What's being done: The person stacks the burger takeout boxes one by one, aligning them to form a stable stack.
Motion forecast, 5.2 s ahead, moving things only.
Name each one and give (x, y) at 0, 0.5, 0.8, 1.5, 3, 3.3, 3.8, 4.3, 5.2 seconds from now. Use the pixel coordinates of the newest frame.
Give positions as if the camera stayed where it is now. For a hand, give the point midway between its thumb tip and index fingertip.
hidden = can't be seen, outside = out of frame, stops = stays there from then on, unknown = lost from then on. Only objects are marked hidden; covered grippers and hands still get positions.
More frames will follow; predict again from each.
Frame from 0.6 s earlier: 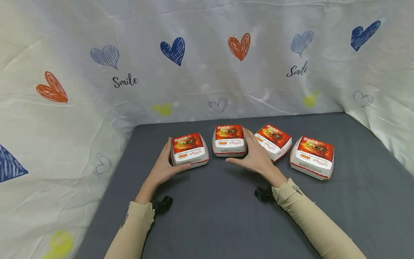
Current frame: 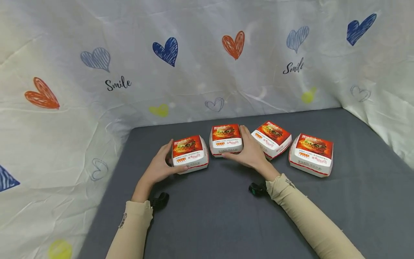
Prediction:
red and white burger box: (190, 154) (191, 155) (191, 155) (192, 155) (194, 156) (205, 168) (218, 182) (221, 190) (221, 189)
left hand: (168, 152) (170, 153) (170, 153) (171, 154) (171, 155) (180, 166) (196, 178) (199, 186) (199, 186)

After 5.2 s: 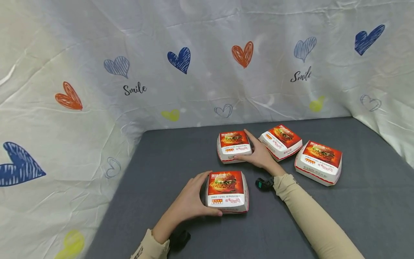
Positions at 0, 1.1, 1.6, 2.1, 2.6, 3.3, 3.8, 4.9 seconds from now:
red and white burger box: hidden (234, 146) (233, 144) (236, 135) (238, 125) (234, 123) (235, 133) (228, 170)

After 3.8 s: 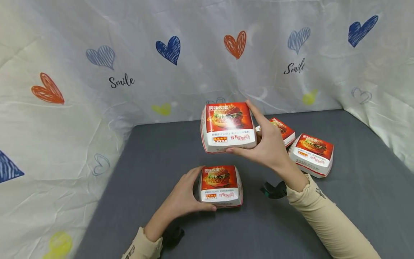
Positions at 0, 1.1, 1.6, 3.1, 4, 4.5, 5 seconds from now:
red and white burger box: (220, 186) (220, 195) (219, 201) stops
red and white burger box: (228, 127) (221, 166) (219, 175) stops
left hand: (199, 183) (202, 185) (202, 185) (194, 172) stops
right hand: (225, 127) (216, 163) (212, 171) (212, 172) (249, 133) (267, 126) (265, 132)

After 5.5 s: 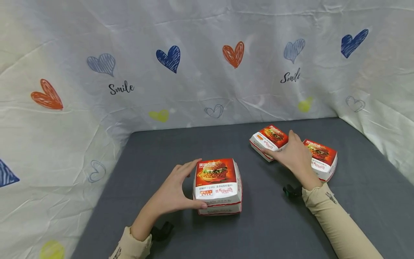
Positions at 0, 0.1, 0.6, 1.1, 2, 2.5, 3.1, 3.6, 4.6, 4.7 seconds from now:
red and white burger box: (270, 142) (270, 143) (269, 142) (270, 141) (272, 133) (273, 128) (272, 123) (271, 120) (265, 122) (264, 122)
right hand: (263, 139) (264, 140) (262, 142) (263, 141) (264, 134) (265, 128) (266, 125) (265, 124) (261, 124) (260, 125)

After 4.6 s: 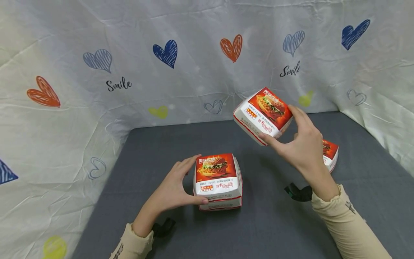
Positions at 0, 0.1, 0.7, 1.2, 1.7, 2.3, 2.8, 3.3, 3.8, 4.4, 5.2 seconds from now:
red and white burger box: (218, 176) (218, 176) (217, 177) (218, 177) (218, 183) (218, 190) (217, 192) (217, 193) (219, 199) stops
red and white burger box: (263, 117) (262, 117) (252, 122) (242, 131) (224, 151) (218, 161) (217, 163) (216, 164) (216, 165) stops
left hand: (194, 174) (194, 174) (194, 174) (194, 174) (195, 177) (196, 180) (195, 179) (194, 177) (190, 161) stops
right hand: (260, 119) (259, 120) (251, 126) (243, 134) (227, 152) (216, 160) (213, 164) (211, 164) (210, 167) stops

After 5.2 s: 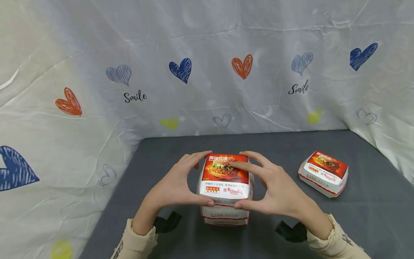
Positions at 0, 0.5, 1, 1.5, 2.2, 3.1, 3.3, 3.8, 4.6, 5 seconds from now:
red and white burger box: (226, 178) (228, 182) (228, 180) (227, 180) (227, 180) (228, 180) (228, 180) (227, 180) (223, 195) (226, 203)
red and white burger box: (323, 173) (323, 173) (323, 173) (321, 171) (318, 171) (308, 157) (299, 155) (275, 143) (232, 167) (227, 170)
right hand: (220, 180) (266, 162) (319, 160) (315, 166) (311, 167) (307, 155) (299, 153) (275, 141) (236, 165) (220, 165)

